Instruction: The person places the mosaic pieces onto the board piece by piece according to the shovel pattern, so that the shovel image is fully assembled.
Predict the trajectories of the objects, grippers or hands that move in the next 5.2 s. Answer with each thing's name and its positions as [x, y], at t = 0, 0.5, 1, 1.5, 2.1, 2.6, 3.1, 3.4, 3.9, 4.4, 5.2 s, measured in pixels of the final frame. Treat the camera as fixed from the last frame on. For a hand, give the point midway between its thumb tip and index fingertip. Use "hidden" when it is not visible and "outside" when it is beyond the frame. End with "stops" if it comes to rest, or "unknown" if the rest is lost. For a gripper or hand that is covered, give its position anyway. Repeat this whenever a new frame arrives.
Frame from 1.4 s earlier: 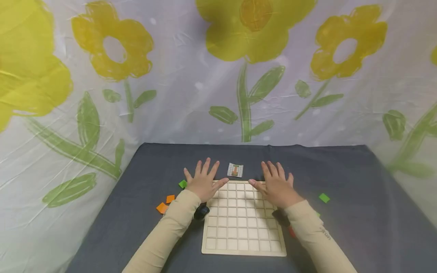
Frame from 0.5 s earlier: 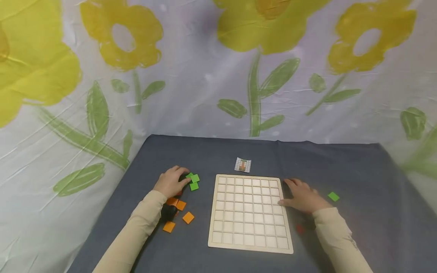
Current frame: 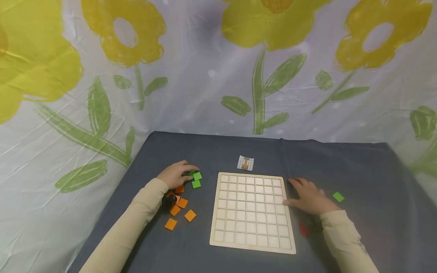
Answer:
green square tile: [197, 176] [197, 176] [197, 175] [196, 176] [213, 170] [231, 172] [241, 177] [241, 178] stops
left hand: [191, 174] [193, 176] [192, 176] [193, 175] [209, 170] [227, 171] [237, 177] [237, 178] [238, 179] [238, 179] [218, 174]

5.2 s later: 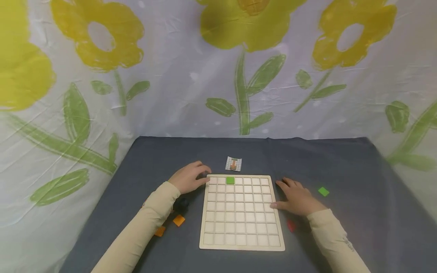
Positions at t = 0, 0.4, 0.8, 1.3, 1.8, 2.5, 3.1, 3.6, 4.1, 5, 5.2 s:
green square tile: [179, 179] [179, 179] [179, 179] [180, 179] [181, 180] [187, 175] [207, 171] [226, 171] [238, 176] [239, 180] [239, 180]
left hand: [205, 176] [182, 178] [177, 178] [178, 178] [179, 179] [185, 175] [205, 171] [224, 171] [235, 175] [236, 180] [236, 181]

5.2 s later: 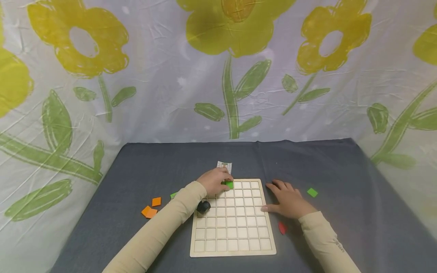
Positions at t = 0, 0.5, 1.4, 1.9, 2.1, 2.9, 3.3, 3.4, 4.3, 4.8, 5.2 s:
green square tile: [173, 196] [173, 196] [173, 196] [173, 196] [173, 196] [175, 194] [185, 186] [187, 183] [219, 172] [232, 174] [238, 181]
left hand: [226, 185] [227, 185] [186, 182] [173, 195] [173, 195] [173, 194] [182, 185] [185, 182] [216, 171] [229, 174] [235, 181]

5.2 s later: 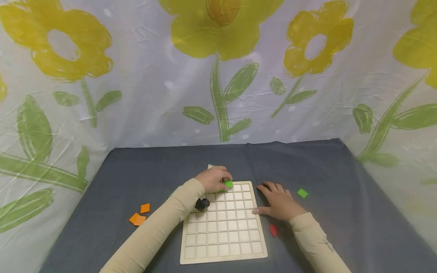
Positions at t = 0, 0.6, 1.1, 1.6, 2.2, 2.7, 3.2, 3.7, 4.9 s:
orange square tile: [145, 208] [145, 208] [145, 208] [145, 208] [145, 208] [145, 208] [145, 207] [148, 203] [198, 189]
left hand: [225, 184] [226, 188] [226, 188] [216, 186] [165, 191] [146, 204] [146, 206] [148, 202] [197, 190]

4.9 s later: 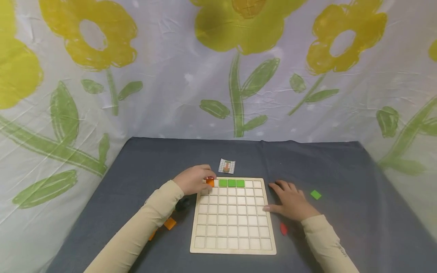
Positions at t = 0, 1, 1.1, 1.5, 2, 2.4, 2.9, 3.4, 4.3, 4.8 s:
orange square tile: [210, 183] [233, 190] stops
left hand: [210, 184] [231, 191] [231, 192] [231, 192] [231, 192] [230, 193] [205, 187] [169, 195] [153, 208] [154, 202]

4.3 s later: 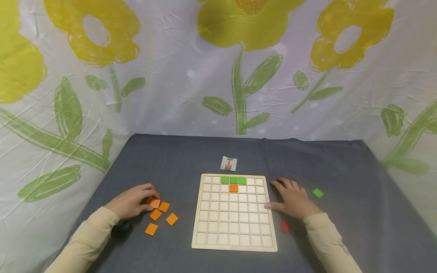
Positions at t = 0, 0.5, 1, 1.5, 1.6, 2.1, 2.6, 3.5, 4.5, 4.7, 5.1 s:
orange square tile: [155, 203] [157, 197] [176, 189] [203, 188] [208, 188] [228, 193] [233, 195] stops
left hand: [154, 204] [156, 198] [174, 189] [200, 189] [205, 189] [223, 193] [227, 196] [229, 198] [201, 194] [191, 195] [166, 194]

